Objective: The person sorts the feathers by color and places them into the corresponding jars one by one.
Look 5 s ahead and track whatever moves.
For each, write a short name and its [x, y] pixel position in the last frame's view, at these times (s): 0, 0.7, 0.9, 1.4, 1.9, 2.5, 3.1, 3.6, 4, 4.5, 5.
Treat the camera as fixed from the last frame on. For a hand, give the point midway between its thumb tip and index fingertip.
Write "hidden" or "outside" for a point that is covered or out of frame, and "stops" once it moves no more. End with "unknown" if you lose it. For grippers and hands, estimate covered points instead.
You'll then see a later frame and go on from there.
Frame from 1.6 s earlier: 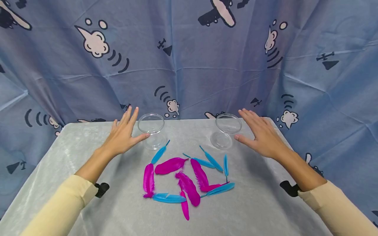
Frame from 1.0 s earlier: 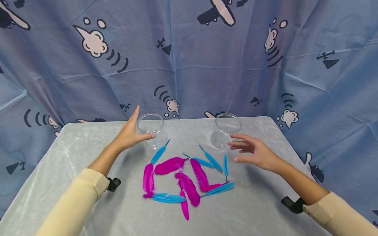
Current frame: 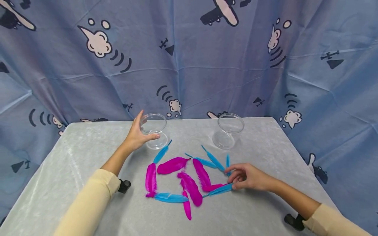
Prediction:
blue feather: [221, 190] [221, 190] [221, 190] [221, 185] [224, 170] [216, 147] [192, 125] [183, 109] [174, 109] [162, 118] [157, 126]
right hand: [234, 179] [234, 181] [234, 181] [235, 173] [236, 154] [228, 132] [208, 110] [200, 97] [192, 98] [177, 107] [170, 114]

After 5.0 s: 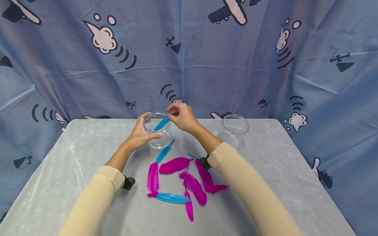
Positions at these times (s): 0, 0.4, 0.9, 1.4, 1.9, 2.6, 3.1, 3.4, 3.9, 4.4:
right hand: [174, 114] [171, 116] [187, 118] [212, 139] [229, 150] [235, 157] [234, 157] [234, 158] [234, 159] [237, 161]

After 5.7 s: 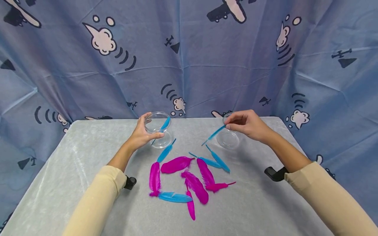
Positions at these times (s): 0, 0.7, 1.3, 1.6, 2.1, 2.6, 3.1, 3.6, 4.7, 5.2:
blue feather: [215, 134] [189, 116] [173, 112] [168, 117] [160, 125] [162, 129] stops
right hand: [232, 126] [207, 110] [190, 105] [183, 110] [173, 117] [172, 120] [178, 119] [201, 134] [224, 155] [226, 164]

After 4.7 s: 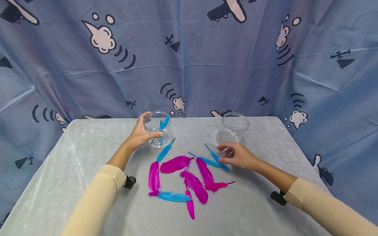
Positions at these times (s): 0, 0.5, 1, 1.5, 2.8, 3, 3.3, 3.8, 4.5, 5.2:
blue feather: [217, 159] [217, 159] [217, 157] [215, 153] [210, 120] [206, 112] [197, 108] [180, 114] [168, 120] [159, 125]
right hand: [224, 155] [225, 163] [226, 164] [229, 160] [228, 122] [225, 112] [215, 107] [198, 110] [182, 113] [171, 117]

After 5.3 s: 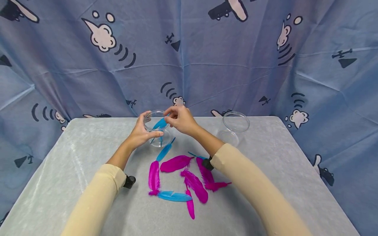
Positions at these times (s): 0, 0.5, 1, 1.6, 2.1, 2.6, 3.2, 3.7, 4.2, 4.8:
blue feather: [200, 157] [200, 157] [200, 157] [200, 157] [200, 157] [200, 157] [209, 160] [209, 160] [208, 157] [201, 138]
right hand: [171, 117] [169, 119] [185, 118] [206, 138] [216, 151] [220, 158] [221, 161] [221, 161] [221, 158] [216, 140]

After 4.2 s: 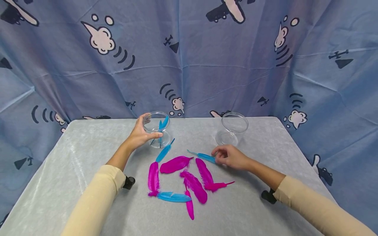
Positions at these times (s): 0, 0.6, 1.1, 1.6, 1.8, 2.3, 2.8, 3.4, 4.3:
blue feather: [204, 157] [198, 138] [187, 130] [186, 123] [185, 121] [177, 118] [170, 119] [163, 124] [160, 127]
right hand: [220, 158] [215, 141] [204, 131] [202, 125] [202, 122] [195, 120] [186, 116] [174, 115] [168, 119]

